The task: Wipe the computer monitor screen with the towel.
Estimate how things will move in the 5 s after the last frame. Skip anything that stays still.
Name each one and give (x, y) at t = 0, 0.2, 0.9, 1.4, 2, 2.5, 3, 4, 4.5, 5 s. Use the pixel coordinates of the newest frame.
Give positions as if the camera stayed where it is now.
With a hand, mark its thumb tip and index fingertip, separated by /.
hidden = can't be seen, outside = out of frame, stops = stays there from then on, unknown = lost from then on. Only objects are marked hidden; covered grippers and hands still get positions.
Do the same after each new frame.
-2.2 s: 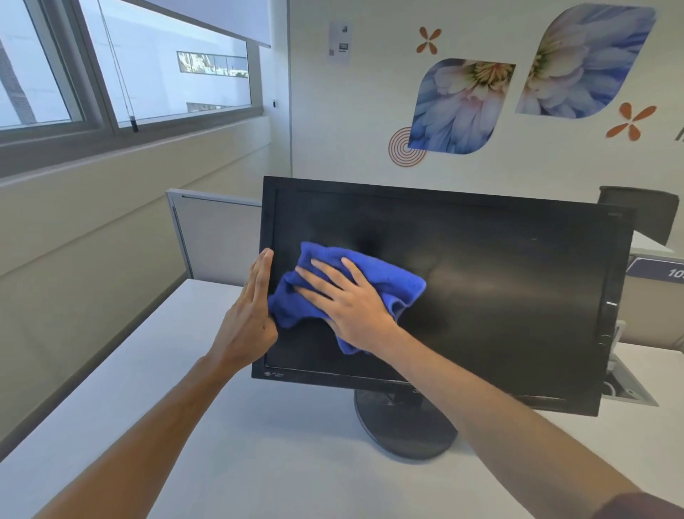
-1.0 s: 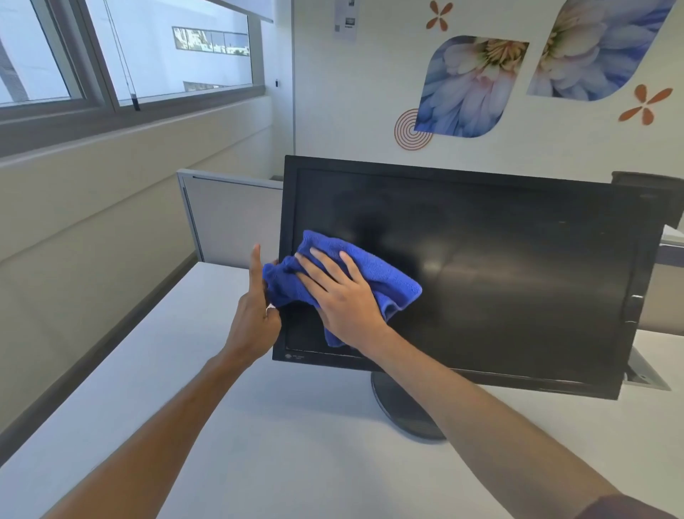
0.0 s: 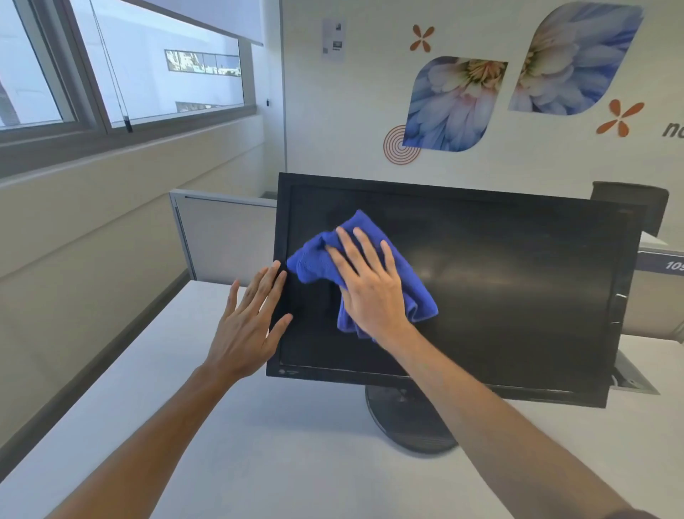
blue microfiber towel: (363, 270) (359, 231) (463, 246) (550, 256) (602, 261) (594, 302) (580, 389) (560, 312) (555, 311) (512, 300)
left hand: (287, 314)/(280, 272) (291, 318)/(283, 274) (300, 316)/(285, 273) (337, 319)/(312, 270) (339, 317)/(312, 268) (400, 329)/(382, 282) (382, 329)/(363, 279) (331, 321)/(311, 270) stops
right hand: (351, 277)/(336, 243) (343, 238)/(330, 201) (446, 247)/(443, 214) (532, 256)/(537, 219) (585, 263)/(594, 224) (575, 302)/(584, 268) (566, 398)/(571, 359) (539, 320)/(523, 290) (538, 311)/(520, 278) (494, 314)/(465, 289)

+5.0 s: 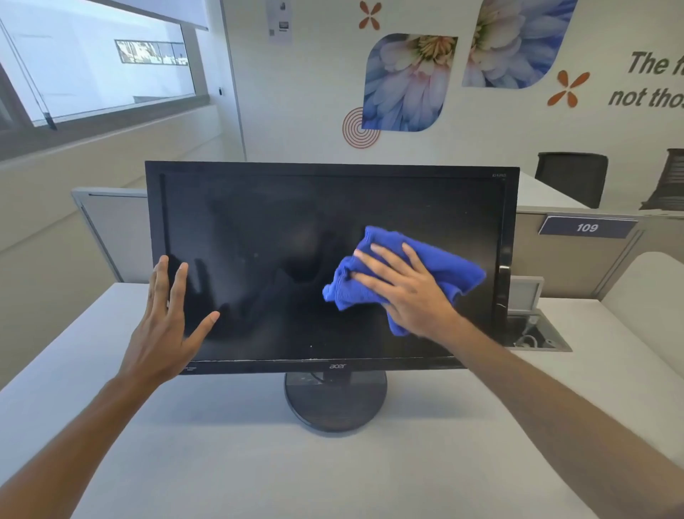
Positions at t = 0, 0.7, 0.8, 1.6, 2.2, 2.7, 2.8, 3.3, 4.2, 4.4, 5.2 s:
blue microfiber towel: (403, 274) (358, 209) (350, 214) (303, 238) (277, 321) (247, 259) (243, 228) (218, 306) (231, 382) (247, 382) (350, 387)
left hand: (216, 315)/(186, 262) (208, 317)/(178, 265) (207, 319)/(177, 266) (197, 322)/(171, 272) (161, 342)/(158, 283) (152, 355)/(152, 289) (160, 358)/(159, 292) (143, 348)/(122, 292) (163, 344)/(160, 306) (162, 352)/(160, 308) (215, 377)/(209, 325)
right hand: (387, 290)/(358, 267) (347, 222)/(314, 198) (336, 228)/(304, 207) (291, 252)/(259, 234) (256, 344)/(229, 332) (232, 263)/(206, 238) (230, 236)/(202, 206) (193, 320)/(173, 288) (192, 408)/(195, 374) (214, 414)/(218, 377) (327, 404)/(325, 371)

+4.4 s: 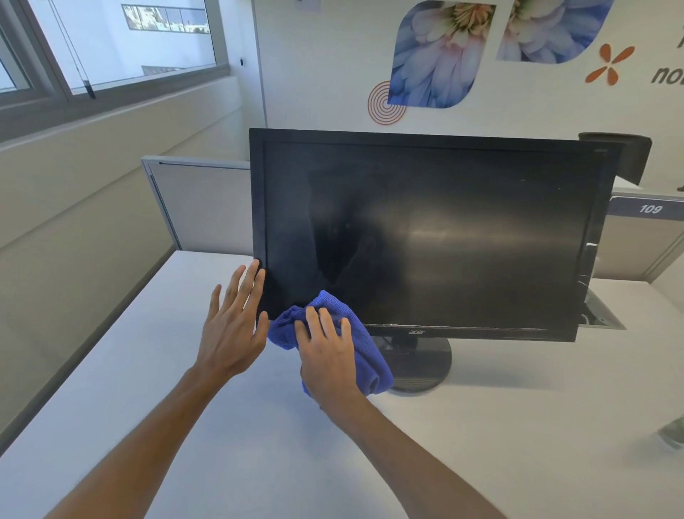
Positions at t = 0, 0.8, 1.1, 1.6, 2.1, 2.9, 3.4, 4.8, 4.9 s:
blue microfiber towel: (333, 342) (429, 350) (469, 355) (533, 359) (569, 364) (606, 197) (590, 312) (451, 364) (433, 363)
left hand: (263, 311)/(258, 270) (307, 336)/(303, 288) (299, 348)/(282, 298) (288, 349)/(280, 292) (289, 335)/(275, 280) (290, 279)/(271, 229) (292, 282)/(273, 232) (261, 313)/(268, 259) (258, 312)/(266, 259)
right hand: (305, 369)/(307, 336) (408, 365)/(406, 335) (452, 364)/(451, 336) (514, 363)/(516, 338) (558, 365)/(560, 340) (607, 184)/(611, 158) (584, 302)/(585, 282) (443, 358)/(444, 334) (423, 357)/(422, 334)

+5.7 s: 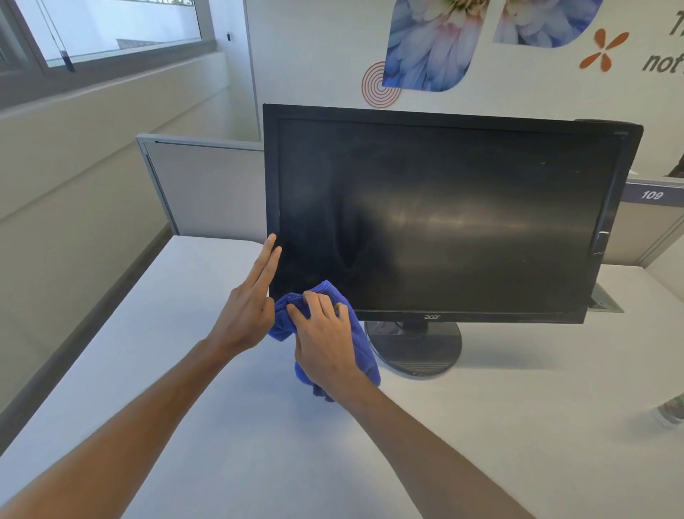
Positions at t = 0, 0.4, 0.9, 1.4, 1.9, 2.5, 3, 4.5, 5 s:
blue microfiber towel: (325, 337) (319, 330) (314, 321) (357, 331) (453, 336) (567, 337) (574, 285) (352, 331) (326, 329)
left hand: (266, 295)/(278, 247) (271, 297)/(277, 250) (260, 294)/(264, 248) (281, 309)/(278, 261) (306, 312)/(280, 263) (318, 289)/(282, 250) (312, 292)/(283, 247) (270, 322)/(272, 260) (280, 320)/(274, 264)
right hand: (294, 343)/(294, 319) (290, 317)/(292, 303) (289, 334)/(284, 306) (350, 349)/(326, 319) (450, 363)/(428, 323) (557, 357)/(559, 315) (570, 285)/(583, 252) (329, 342)/(323, 315) (290, 334)/(288, 309)

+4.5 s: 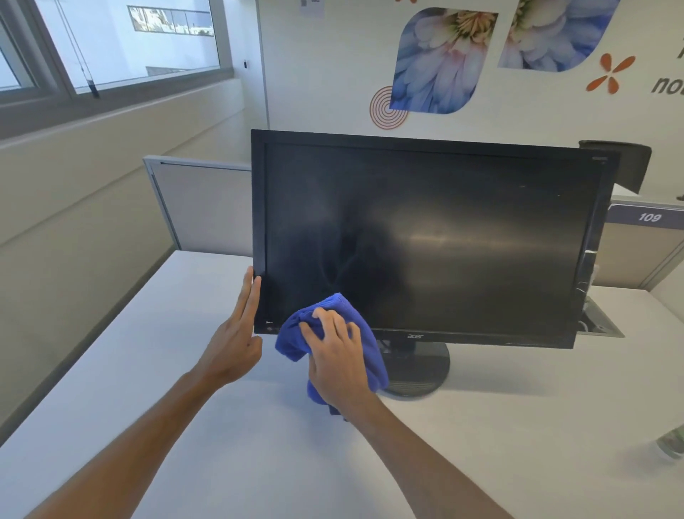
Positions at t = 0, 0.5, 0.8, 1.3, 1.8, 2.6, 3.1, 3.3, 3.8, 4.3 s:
blue microfiber towel: (335, 349) (309, 346) (307, 341) (307, 342) (296, 223) (290, 291) (293, 351) (303, 348) (330, 343) (305, 343)
left hand: (252, 337)/(256, 276) (262, 336)/(258, 280) (247, 338)/(255, 279) (254, 339)/(255, 283) (237, 345)/(250, 282) (227, 338)/(242, 298) (242, 321)/(245, 282) (250, 322)/(255, 280) (245, 328)/(253, 277) (251, 326)/(253, 279)
right hand: (312, 358)/(306, 332) (274, 349)/(273, 325) (281, 335)/(280, 318) (270, 349)/(271, 326) (299, 211)/(298, 182) (262, 295)/(249, 267) (265, 364)/(265, 332) (278, 363)/(275, 329) (303, 350)/(299, 319) (268, 359)/(270, 331)

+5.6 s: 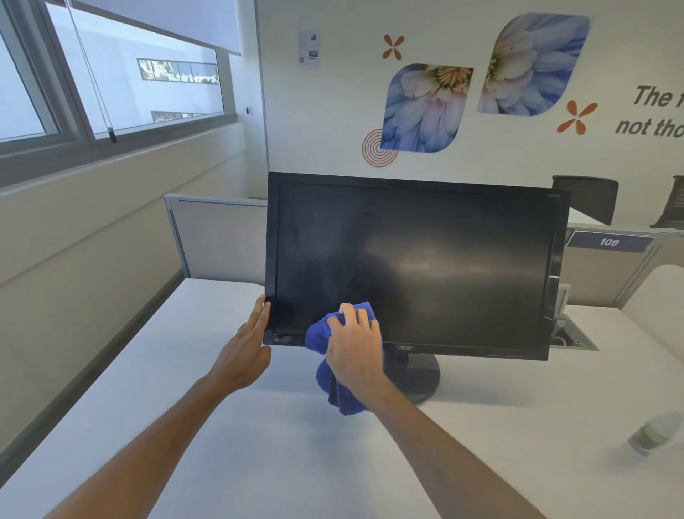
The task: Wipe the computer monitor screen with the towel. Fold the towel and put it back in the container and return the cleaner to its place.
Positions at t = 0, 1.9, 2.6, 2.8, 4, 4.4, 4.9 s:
blue microfiber towel: (344, 353) (565, 493) outside outside (523, 516) outside outside
left hand: (262, 344)/(266, 296) (535, 449)/(524, 430) (504, 488)/(497, 445) (501, 492)/(497, 449) (495, 474)/(484, 478) (490, 475)/(469, 455) (567, 476)/(554, 469)
right hand: (334, 343)/(333, 334) (581, 450)/(579, 460) outside outside outside outside (609, 508)/(614, 496)

